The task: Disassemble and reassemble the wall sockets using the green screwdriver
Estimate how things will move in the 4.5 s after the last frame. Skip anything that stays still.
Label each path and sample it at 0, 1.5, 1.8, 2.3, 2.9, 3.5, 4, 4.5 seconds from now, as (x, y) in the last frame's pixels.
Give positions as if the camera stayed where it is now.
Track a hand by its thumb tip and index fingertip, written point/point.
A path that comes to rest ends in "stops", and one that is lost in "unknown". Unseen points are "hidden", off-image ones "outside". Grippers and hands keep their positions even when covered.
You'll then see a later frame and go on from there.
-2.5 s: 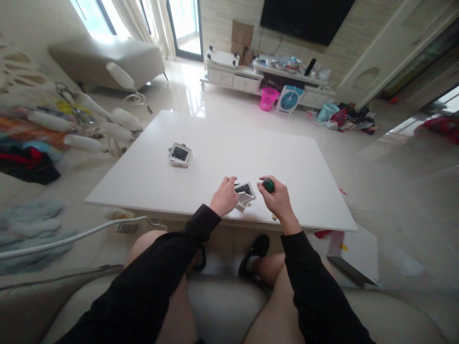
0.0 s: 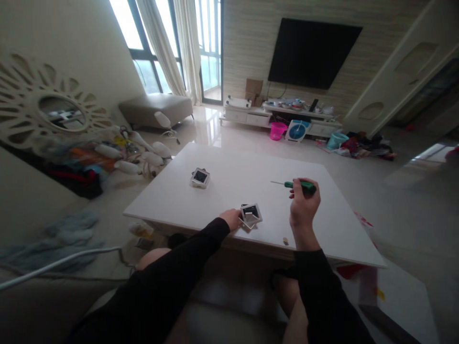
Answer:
green screwdriver: (296, 185) (275, 195) (265, 200) (245, 208) (248, 206) (249, 206) (250, 202) (251, 200)
stacked wall socket parts: (250, 217) hidden (186, 191) (183, 194) stops
right hand: (296, 180)/(297, 182) (272, 189)/(273, 192) (259, 195)/(261, 199) (239, 208)/(243, 212) (242, 206)/(245, 210) (242, 206)/(245, 209) (243, 203)/(245, 204) (242, 201)/(243, 199)

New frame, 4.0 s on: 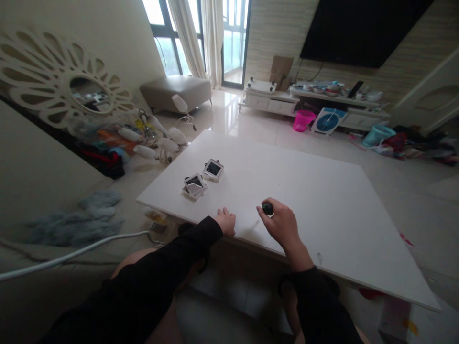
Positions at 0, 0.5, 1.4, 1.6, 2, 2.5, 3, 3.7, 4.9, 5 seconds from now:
green screwdriver: (267, 207) (269, 207) (296, 207) (294, 206) (286, 209) (278, 211) (268, 220) (277, 210) (314, 216) (313, 221)
beige socket back box: (212, 174) (212, 174) (229, 186) (233, 190) (253, 221) (256, 225) stops
white socket faceplate with dark front: (213, 168) (213, 168) (229, 181) (233, 184) (254, 213) (258, 219) (258, 219) (264, 213) (296, 222) (294, 229)
left hand: (234, 235)/(232, 217) (230, 208)/(229, 197) unknown
right hand: (258, 207)/(261, 209) (259, 207)/(260, 204) (287, 202)/(288, 204) (284, 201)/(286, 204) (279, 203)/(281, 208) (274, 214)/(272, 211) (267, 224)/(260, 215) (274, 213)/(268, 208) (309, 220)/(305, 218) (309, 226)/(305, 223)

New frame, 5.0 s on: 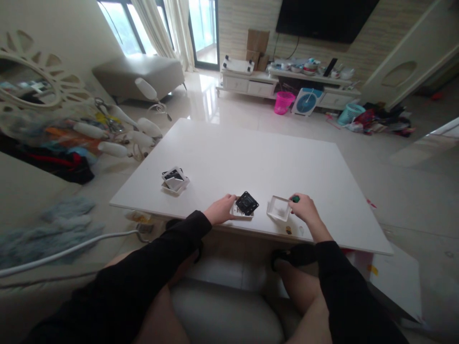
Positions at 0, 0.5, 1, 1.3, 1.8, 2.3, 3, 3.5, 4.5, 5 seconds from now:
green screwdriver: (295, 199) (278, 199) (260, 207) (278, 194) (303, 212) (288, 211) (273, 202) (267, 204) (259, 207) (273, 209)
beige socket back box: (242, 210) (244, 212) (242, 216) (244, 214) (243, 212) (243, 212) (243, 212) (243, 212) (246, 212) (253, 196)
white socket faceplate with dark front: (279, 208) (273, 213) (273, 213) (273, 213) (273, 213) (273, 213) (271, 215) hidden hidden (276, 211)
black socket module: (247, 203) (247, 203) (249, 209) (259, 197) (290, 195) (277, 192) stops
left hand: (236, 218)/(239, 201) (235, 215)/(238, 210) (235, 221)/(238, 213) (235, 222)/(238, 213) (235, 221)/(236, 212) (235, 221)/(240, 209) (236, 221)/(239, 210) (235, 221)/(240, 210) (236, 219)/(248, 204) (245, 200)/(248, 192)
right hand: (291, 204)/(288, 202) (270, 200)/(270, 201) (258, 214)/(257, 213) (268, 199)/(269, 198) (295, 200)/(298, 200) (281, 196)/(283, 196) (269, 207)/(269, 205) (268, 208)/(264, 200) (254, 213)/(253, 202) (261, 192)/(262, 195)

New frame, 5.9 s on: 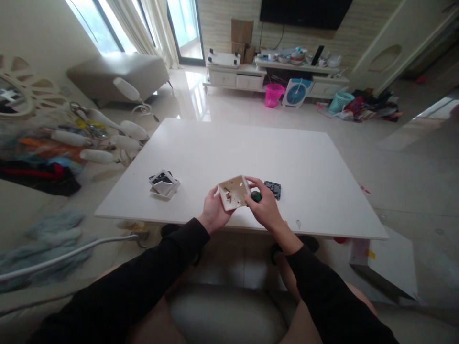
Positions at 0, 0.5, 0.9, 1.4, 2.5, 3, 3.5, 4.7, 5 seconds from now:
green screwdriver: (256, 197) (255, 197) (260, 211) (256, 215) (248, 216) (242, 218) (242, 219) (251, 216) (260, 210)
beige socket back box: (234, 193) (232, 191) (239, 193) (230, 195) (225, 193) (224, 195) (224, 194) (231, 191) (239, 185)
right hand: (245, 195)/(243, 180) (242, 193)/(241, 180) (249, 188)/(247, 188) (241, 193)/(240, 189) (235, 192)/(236, 191) (231, 194)/(234, 189) (231, 194)/(235, 192) (241, 199)/(240, 204) (249, 192)/(247, 195)

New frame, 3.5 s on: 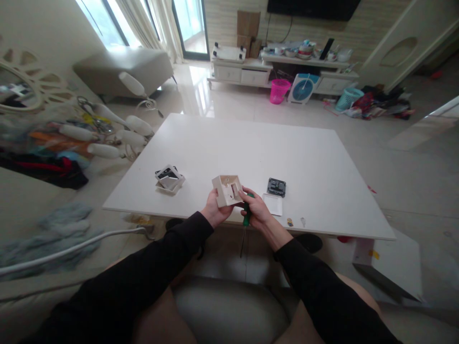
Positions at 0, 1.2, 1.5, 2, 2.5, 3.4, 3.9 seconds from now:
green screwdriver: (247, 215) (256, 213) (265, 207) (265, 189) (258, 196) (267, 207) (278, 202)
beige socket back box: (228, 190) (235, 187) (244, 181) (251, 189) (243, 198) stops
right hand: (236, 190)/(239, 188) (245, 195)/(245, 200) (254, 188)/(252, 191) (263, 191)/(263, 192) (256, 198)/(256, 198) (268, 211)/(266, 209) (277, 204)/(275, 204)

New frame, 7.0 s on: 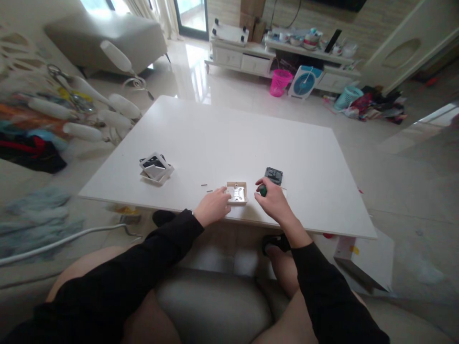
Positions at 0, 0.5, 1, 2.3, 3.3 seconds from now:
green screwdriver: (262, 190) (251, 208) (248, 209) (246, 211) (244, 212)
left hand: (227, 205)/(229, 203) (223, 204)/(226, 201) (224, 209)/(223, 207) (232, 210)/(232, 197) (224, 212)/(235, 188)
right hand: (258, 193)/(256, 187) (249, 212)/(243, 205) (247, 214)/(242, 210) stops

